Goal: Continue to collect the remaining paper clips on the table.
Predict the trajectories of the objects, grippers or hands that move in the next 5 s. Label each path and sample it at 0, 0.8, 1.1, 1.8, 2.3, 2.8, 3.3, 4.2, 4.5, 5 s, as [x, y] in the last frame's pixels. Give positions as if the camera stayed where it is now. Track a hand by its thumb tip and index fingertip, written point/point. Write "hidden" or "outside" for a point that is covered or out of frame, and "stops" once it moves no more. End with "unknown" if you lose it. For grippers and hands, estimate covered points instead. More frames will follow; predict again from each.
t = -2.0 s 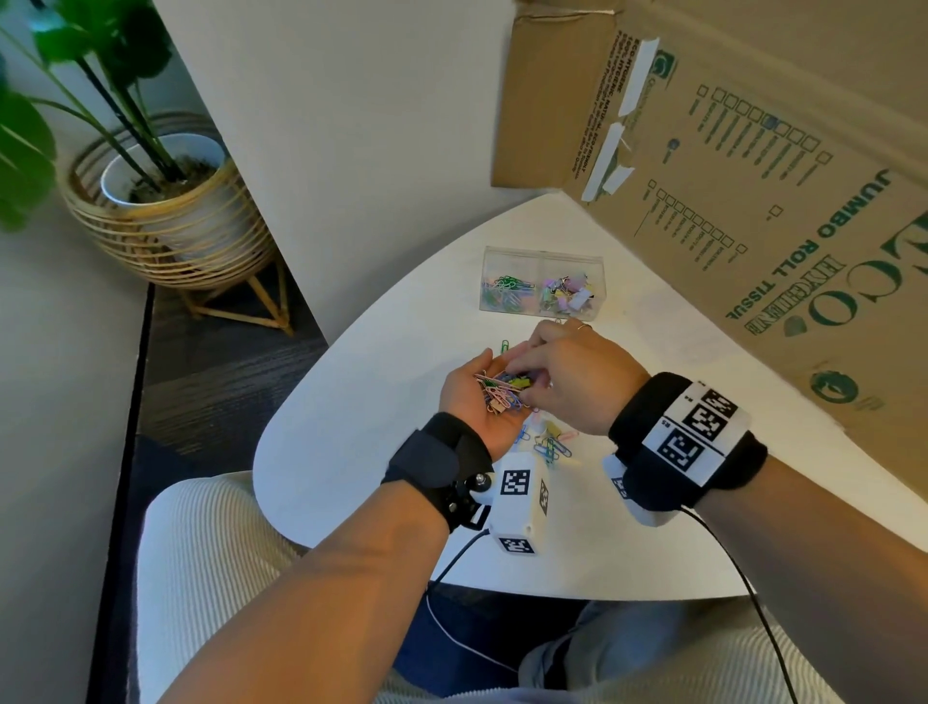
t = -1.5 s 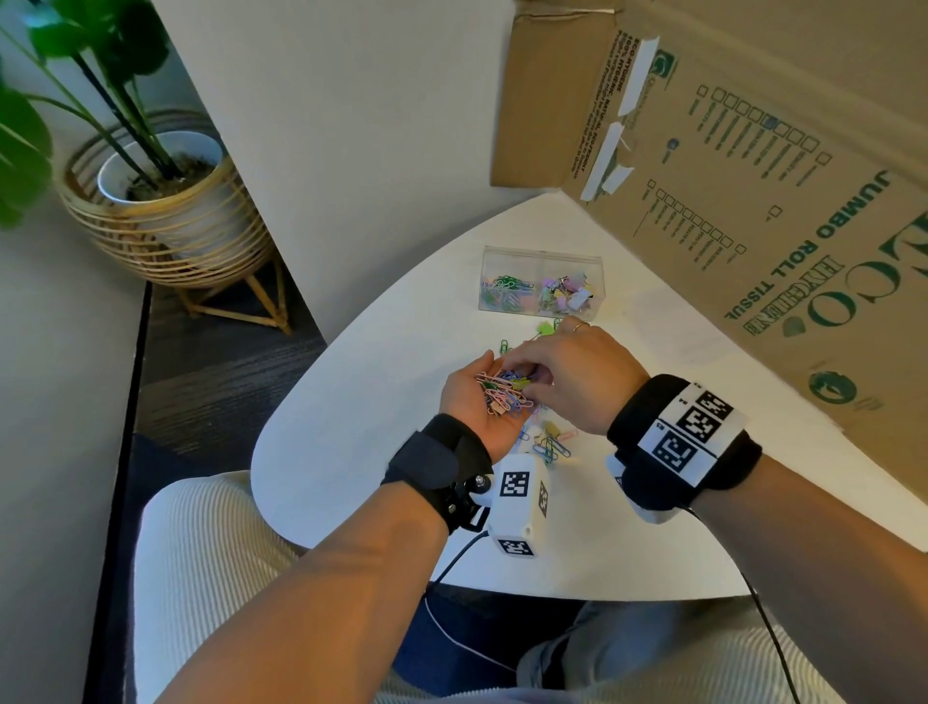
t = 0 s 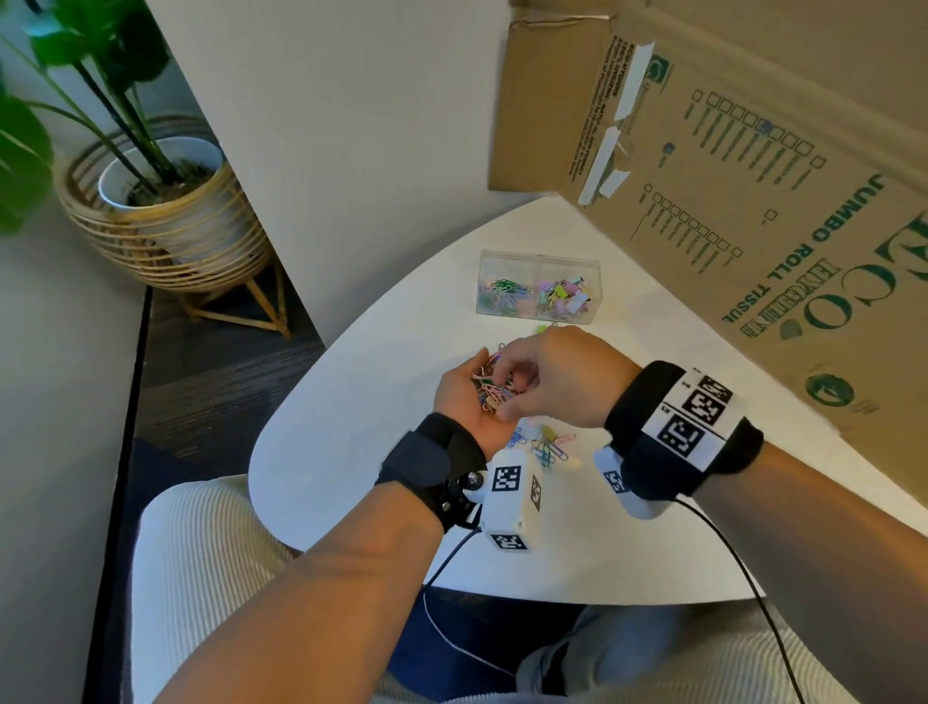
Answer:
right hand: [499, 413]/[496, 391] [494, 365]/[486, 343] [489, 376]/[487, 368] [540, 359]/[519, 338] [504, 376]/[507, 364] [503, 340]/[519, 341] [571, 297]/[584, 292] [507, 403]/[494, 385] [508, 389]/[499, 384] [528, 328]/[528, 322]

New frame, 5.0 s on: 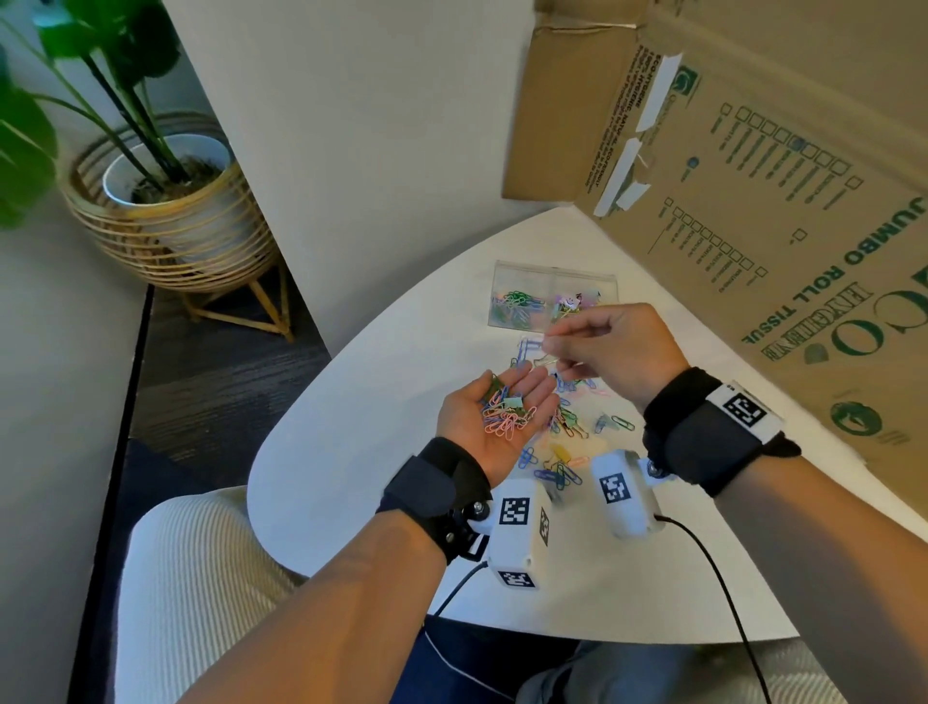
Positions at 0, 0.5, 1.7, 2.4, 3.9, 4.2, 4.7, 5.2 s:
small bunch of colored paper clips: [506, 414] [484, 408] [511, 415] [500, 415] [494, 418] [488, 412] [492, 416] [494, 430]
left hand: [491, 377]/[532, 372] [469, 375]/[509, 368] [501, 377]/[540, 374] [489, 381]/[531, 375] [483, 380]/[523, 376] [476, 376]/[515, 370] [489, 380]/[521, 373] [492, 381]/[532, 371]
right hand: [547, 346]/[548, 340] [525, 292]/[522, 295] [549, 365]/[531, 348] [558, 338]/[546, 328] [534, 270]/[529, 259] [523, 310]/[518, 287] [509, 417]/[490, 404] [517, 421]/[495, 424]

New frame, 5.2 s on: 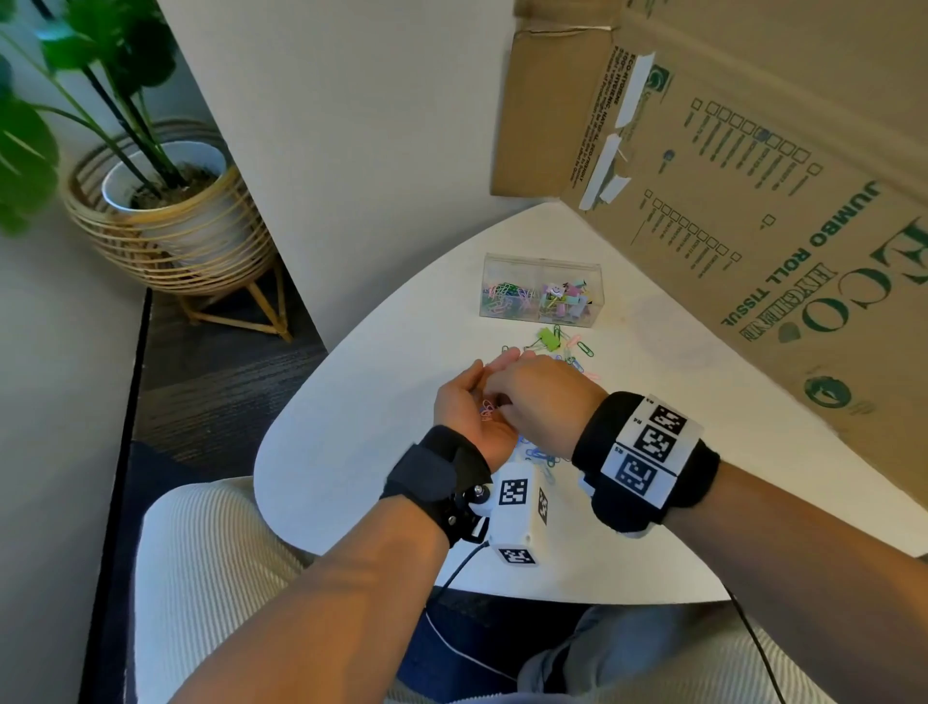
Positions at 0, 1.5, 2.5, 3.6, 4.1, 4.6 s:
small bunch of colored paper clips: [487, 411] [490, 393] [516, 249] hidden hidden hidden
left hand: [484, 365]/[521, 355] [471, 357]/[510, 351] [472, 360]/[509, 354] [487, 369]/[526, 368] [490, 375]/[499, 371] [531, 459]/[549, 450]
right hand: [508, 400]/[488, 405] [506, 404]/[490, 391] [508, 258]/[513, 244] [499, 399]/[493, 395] [530, 270]/[524, 263] [574, 337]/[560, 333]

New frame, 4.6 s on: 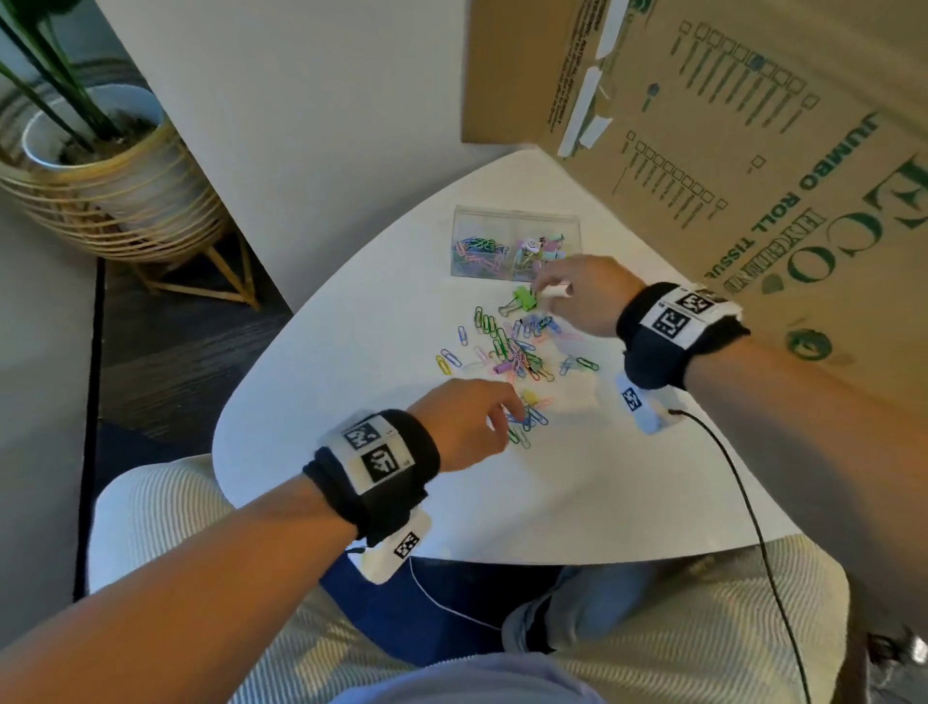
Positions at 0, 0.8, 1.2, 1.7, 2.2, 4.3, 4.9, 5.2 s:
large bunch of colored paper clips: [513, 356] [518, 371] [513, 371] [517, 375] [518, 375] [479, 360] [432, 370] [429, 379]
green binder clip: [523, 299] [523, 299] [523, 299] [501, 356] [504, 360] [495, 357] [443, 370] [440, 381]
left hand: [504, 426]/[523, 416] [477, 364]/[465, 298] [501, 379]/[475, 297] [484, 410]/[490, 317] [480, 404]/[491, 321] [476, 330]/[509, 326] [423, 343]/[455, 334] [420, 351]/[452, 344]
right hand: [550, 296]/[535, 293] [554, 417]/[580, 333] [524, 376]/[568, 305] [517, 334]/[553, 290] [533, 420]/[562, 333] [473, 335]/[459, 304] [478, 407]/[493, 332] [502, 368]/[497, 357]

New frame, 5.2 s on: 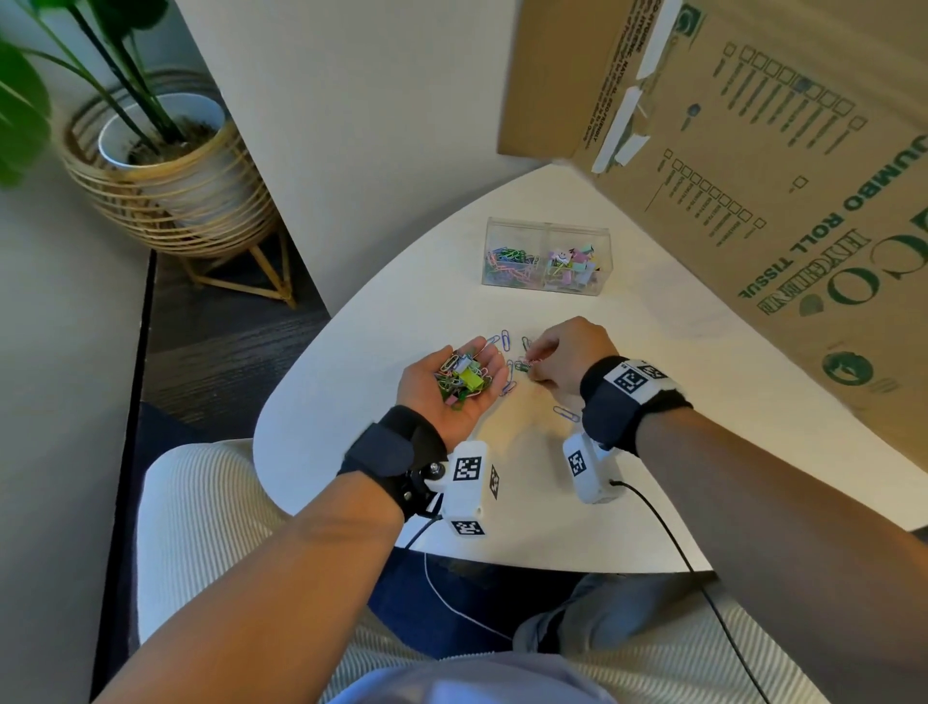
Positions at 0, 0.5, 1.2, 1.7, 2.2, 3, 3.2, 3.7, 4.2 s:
large bunch of colored paper clips: [461, 377] [488, 381] [489, 366] [479, 354] [485, 364] [486, 354] [488, 354] [491, 360] [494, 364]
green binder clip: [471, 380] [498, 382] [493, 364] [489, 350] [494, 361] [502, 358] [508, 346] [563, 283] [571, 259]
yellow binder clip: hidden hidden [505, 382] [507, 362] hidden hidden hidden hidden hidden
left hand: [453, 351]/[485, 346] [479, 355]/[510, 351] [486, 338]/[523, 327] [470, 330]/[502, 317] [476, 338]/[509, 329] [482, 327]/[518, 318] [480, 324]/[516, 314] [483, 334]/[517, 328] [491, 340]/[528, 337]
right hand: [531, 373]/[526, 362] [503, 358]/[501, 343] [501, 395]/[495, 371] [510, 364]/[507, 353] [598, 230]/[591, 228] [496, 358]/[492, 347] [512, 358]/[507, 341] [569, 291]/[570, 285] [581, 262]/[574, 256]

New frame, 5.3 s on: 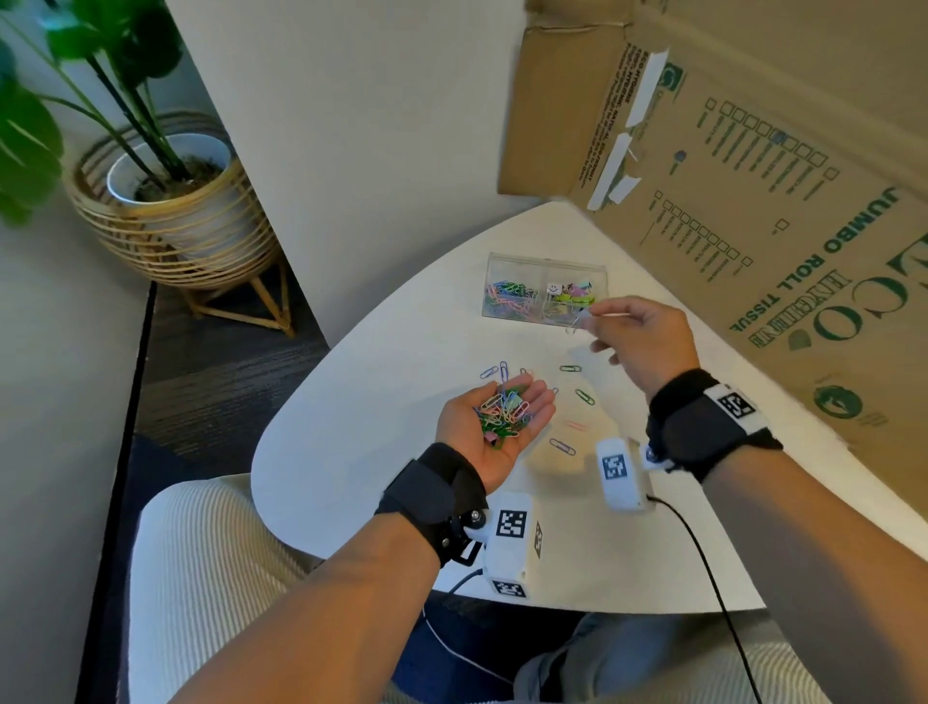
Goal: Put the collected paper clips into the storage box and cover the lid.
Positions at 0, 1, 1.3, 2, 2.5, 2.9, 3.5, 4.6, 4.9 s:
pink binder clip: hidden hidden [497, 431] hidden hidden hidden [508, 408] [577, 278] [579, 286]
right hand: [585, 318]/[585, 315] [514, 398]/[503, 377] [512, 392]/[502, 382] [573, 316]/[576, 303] [552, 294]/[546, 293] [505, 435]/[505, 407] [516, 399]/[510, 378] [591, 281]/[594, 268] [576, 322]/[568, 307]

